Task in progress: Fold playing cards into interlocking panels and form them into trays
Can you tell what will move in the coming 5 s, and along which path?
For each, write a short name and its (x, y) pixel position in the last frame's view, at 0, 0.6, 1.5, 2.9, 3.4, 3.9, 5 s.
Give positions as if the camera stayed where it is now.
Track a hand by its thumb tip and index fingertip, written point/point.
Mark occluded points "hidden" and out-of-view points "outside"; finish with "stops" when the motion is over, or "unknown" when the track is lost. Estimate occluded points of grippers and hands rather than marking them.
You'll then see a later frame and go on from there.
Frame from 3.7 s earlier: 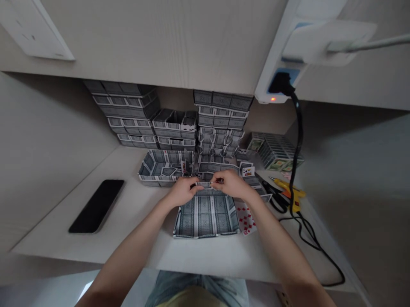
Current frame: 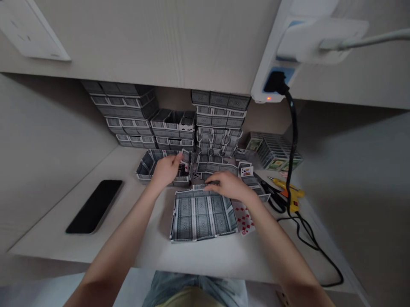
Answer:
folded gray-backed playing card: (183, 162) (218, 172) (212, 183) (217, 183) stops
left hand: (184, 157)/(183, 162) (209, 188)/(212, 183) (207, 191)/(209, 184) (211, 188)/(209, 188) (210, 189)/(208, 189) (211, 188)/(208, 190) (209, 186)/(219, 178)
right hand: (206, 188)/(206, 186) (222, 174)/(220, 174) (217, 185)/(216, 189) (226, 183)/(224, 185) (227, 183)/(224, 185) (227, 182)/(224, 185) (228, 184)/(219, 184)

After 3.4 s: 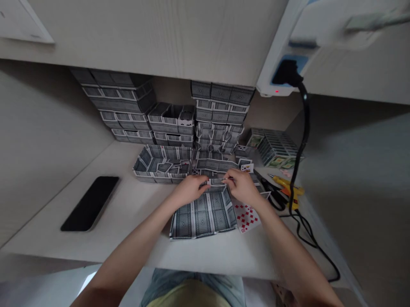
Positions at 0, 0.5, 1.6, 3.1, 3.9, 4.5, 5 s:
left hand: (210, 187)/(208, 186) (210, 186)/(208, 188) (209, 184)/(219, 176) (207, 188)/(218, 179) (208, 188)/(218, 182) (211, 187)/(214, 185) (208, 180)/(211, 177)
right hand: (227, 180)/(224, 183) (228, 180)/(225, 183) (228, 181)/(219, 181) (226, 182)/(218, 181) (227, 185)/(218, 183) (226, 185)/(217, 184) (222, 187)/(218, 182)

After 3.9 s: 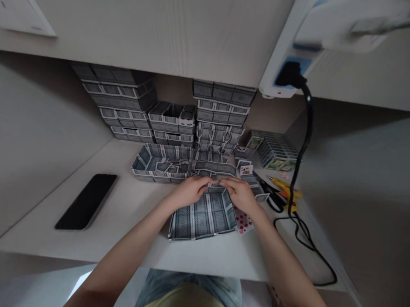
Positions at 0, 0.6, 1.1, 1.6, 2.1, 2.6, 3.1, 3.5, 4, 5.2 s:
woven playing-card tray: (202, 213) (202, 213) (203, 215) (204, 215) (206, 219) (206, 219) (206, 219) (206, 219) (204, 217) (220, 226)
folded gray-backed playing card: hidden hidden hidden (177, 163) (178, 150) (230, 189) (223, 186) (218, 197) (234, 177) (226, 181)
folded red-suit playing card: hidden hidden hidden hidden hidden hidden (221, 190) (214, 201) (202, 215) (222, 220)
left hand: (207, 188)/(217, 183) (210, 187)/(213, 185) (208, 180)/(210, 177) (180, 171)/(178, 161) (179, 150)/(178, 150) (223, 185)/(226, 183) (215, 187)/(222, 174) (208, 191)/(208, 194) (193, 200)/(198, 198) (207, 188)/(214, 180)
right hand: (226, 185)/(217, 184) (225, 186)/(216, 184) (221, 187)/(217, 183) (229, 181)/(225, 182) (236, 178)/(230, 180) (242, 178)/(232, 182) (230, 192)/(226, 179) (224, 198)/(222, 196) (240, 179)/(238, 182) (232, 181)/(232, 179)

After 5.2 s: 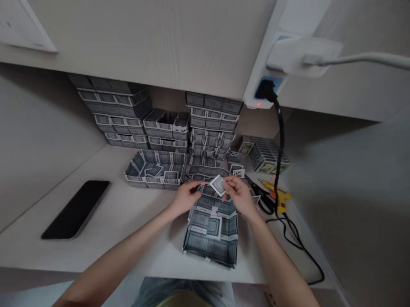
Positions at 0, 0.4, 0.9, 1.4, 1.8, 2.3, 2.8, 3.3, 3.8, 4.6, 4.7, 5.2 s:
folded gray-backed playing card: (218, 185) (213, 183) (209, 184) (206, 184) (206, 185) (207, 185) (207, 185) (206, 188) (205, 190) (211, 191) (211, 192) (208, 192)
folded red-suit playing card: (214, 223) (214, 223) (214, 223) (214, 223) (214, 223) (214, 223) (214, 223) (214, 223) (214, 223) (214, 223) (214, 223) (221, 236)
left hand: (200, 192)/(207, 184) (200, 185)/(205, 185) (200, 186)/(205, 189) (199, 186)/(204, 189) (200, 186)/(204, 192) (198, 185)/(204, 187) (199, 186)/(205, 183) (202, 194)/(207, 181) (202, 197)/(207, 181) (204, 195)/(213, 188) (204, 195)/(214, 189) (199, 195)/(210, 190)
right hand: (223, 185)/(224, 183) (219, 184)/(218, 180) (212, 185)/(210, 183) (210, 184)/(210, 184) (207, 185)/(207, 185) (213, 184)/(210, 185) (211, 184)/(210, 185) (212, 188)/(206, 185) (213, 190)/(207, 188) (223, 202)/(220, 199) (223, 220)/(216, 213) (223, 239)/(222, 229)

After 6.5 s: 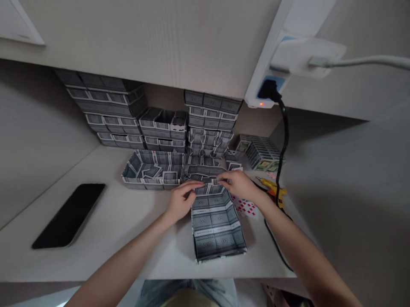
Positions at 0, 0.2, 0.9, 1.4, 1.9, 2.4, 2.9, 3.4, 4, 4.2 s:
right hand: (221, 183)/(215, 181) (220, 183)/(214, 181) (218, 182)/(212, 182) (221, 182)/(215, 182) (220, 181)/(215, 181) (220, 183)/(215, 183) (219, 185)/(215, 185) (221, 187)/(215, 188) (218, 185)/(223, 194) (218, 186)/(220, 195)

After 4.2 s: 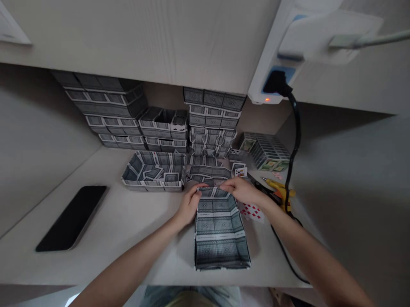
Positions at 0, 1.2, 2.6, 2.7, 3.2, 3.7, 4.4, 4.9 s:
woven playing-card tray: (220, 229) (217, 235) (215, 218) (214, 217) (214, 216) (218, 230) (221, 224) (220, 220)
folded red-suit playing card: hidden (162, 173) (240, 195) (237, 197) (227, 179) (202, 208) (200, 213) (212, 214)
left hand: (200, 192)/(207, 186) (200, 191)/(207, 190) (193, 199)/(200, 178) (191, 201)/(202, 178) (194, 189)/(198, 182) (196, 194)/(202, 194) (193, 197)/(197, 201) (194, 192)/(201, 193)
right hand: (221, 188)/(223, 197) (168, 178)/(161, 175) (244, 199)/(244, 199) (242, 201)/(242, 200) (230, 185)/(231, 186) (208, 216)/(201, 201) (205, 224)/(204, 225) (220, 218)/(210, 213)

